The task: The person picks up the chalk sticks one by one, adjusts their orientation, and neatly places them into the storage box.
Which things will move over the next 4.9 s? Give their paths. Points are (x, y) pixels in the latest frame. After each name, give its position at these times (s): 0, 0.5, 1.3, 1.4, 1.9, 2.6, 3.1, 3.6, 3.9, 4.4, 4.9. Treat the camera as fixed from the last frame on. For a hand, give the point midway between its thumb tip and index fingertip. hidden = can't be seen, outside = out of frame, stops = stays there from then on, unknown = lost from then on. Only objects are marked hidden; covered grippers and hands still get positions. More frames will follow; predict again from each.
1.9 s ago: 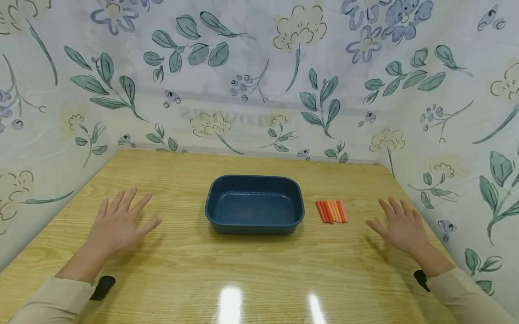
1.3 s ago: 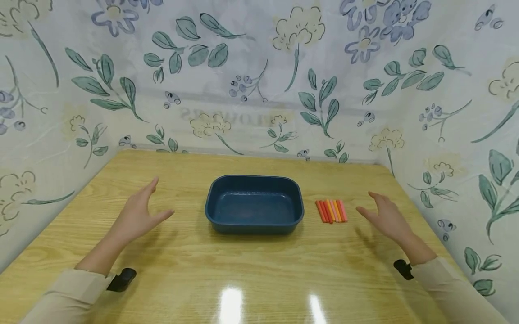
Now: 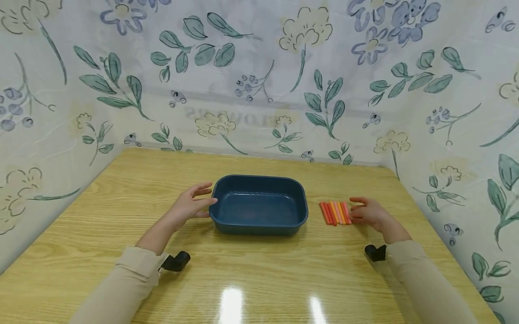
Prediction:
pink chalk stick: (348, 213) (347, 213) (346, 203) (344, 200) (323, 187) (285, 177) (263, 177) (243, 181) (238, 188) (240, 197) (241, 202)
right hand: (335, 206) (332, 210) (332, 195) (330, 192) (309, 179) (273, 171) (250, 172) (231, 179) (226, 187) (227, 198) (229, 188)

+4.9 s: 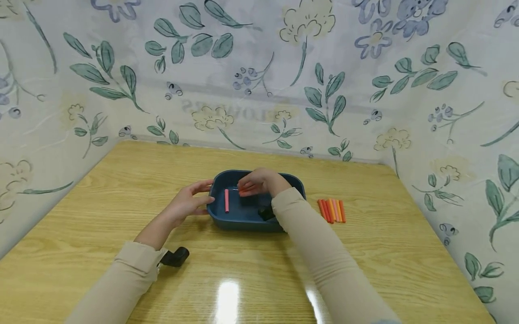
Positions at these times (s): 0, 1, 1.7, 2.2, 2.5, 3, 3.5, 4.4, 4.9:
red-orange chalk stick: (342, 211) (342, 211) (342, 211) (342, 211) (342, 211) (343, 210) (344, 211) (332, 196) (312, 190)
right hand: (226, 184) (256, 179) (300, 199) (328, 200) (333, 202) (329, 207) (330, 204) (319, 190) (300, 184)

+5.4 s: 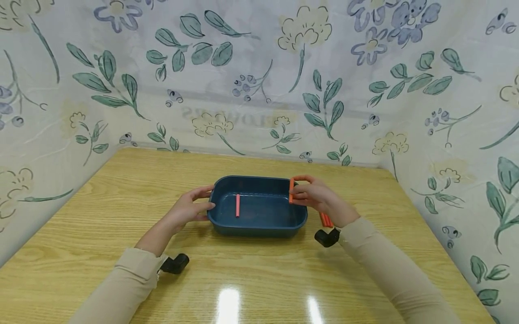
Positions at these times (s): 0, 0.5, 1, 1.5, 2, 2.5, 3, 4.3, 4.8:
red-orange chalk stick: (291, 190) (271, 182) (253, 183) (244, 196) (244, 203) stops
right hand: (279, 184) (259, 177) (240, 180) (231, 195) (232, 200) (232, 186) (246, 179) (312, 197) (323, 203)

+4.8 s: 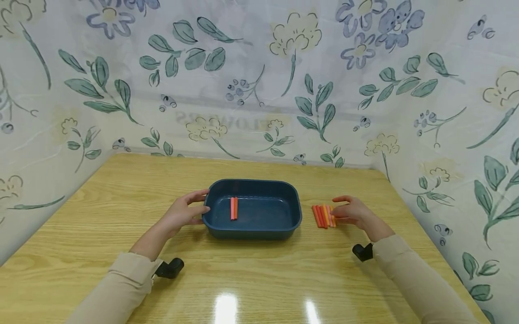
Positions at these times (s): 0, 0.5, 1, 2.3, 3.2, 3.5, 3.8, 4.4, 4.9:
yellow-orange chalk stick: (333, 218) (333, 216) (337, 215) (294, 188) (253, 179) (244, 186) (244, 200) (240, 207) (240, 209)
right hand: (318, 204) (317, 212) (321, 207) (279, 183) (239, 177) (230, 185) (230, 198) (229, 206) (233, 186)

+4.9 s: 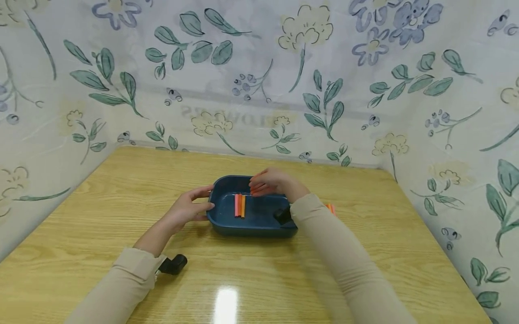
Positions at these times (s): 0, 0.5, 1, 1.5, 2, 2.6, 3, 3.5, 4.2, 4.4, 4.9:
light pink chalk stick: (334, 210) (334, 210) (334, 210) (337, 212) (338, 213) (338, 214) (334, 206) (319, 194) (294, 179) (286, 176) (265, 182)
right hand: (237, 183) (260, 179) (295, 189) (318, 200) (321, 208) (321, 208) (320, 197) (305, 188) (281, 173) (272, 172) (251, 179)

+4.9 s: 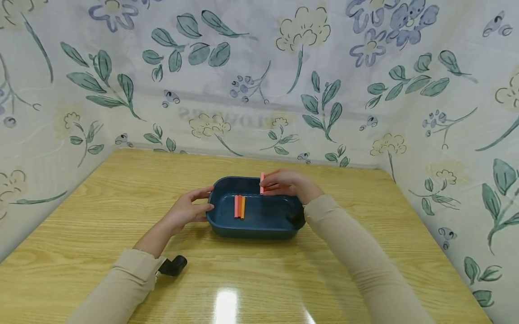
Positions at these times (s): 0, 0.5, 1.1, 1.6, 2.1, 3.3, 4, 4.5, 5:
light pink chalk stick: (262, 184) (250, 196) (248, 204) stops
yellow-orange chalk stick: (330, 218) (330, 218) (330, 218) (330, 218) (330, 218) (330, 218) (330, 216) (331, 216) (330, 206)
right hand: (248, 181) (236, 196) (235, 206) (236, 188) (254, 185) (315, 209) (315, 210) (316, 210) (317, 196)

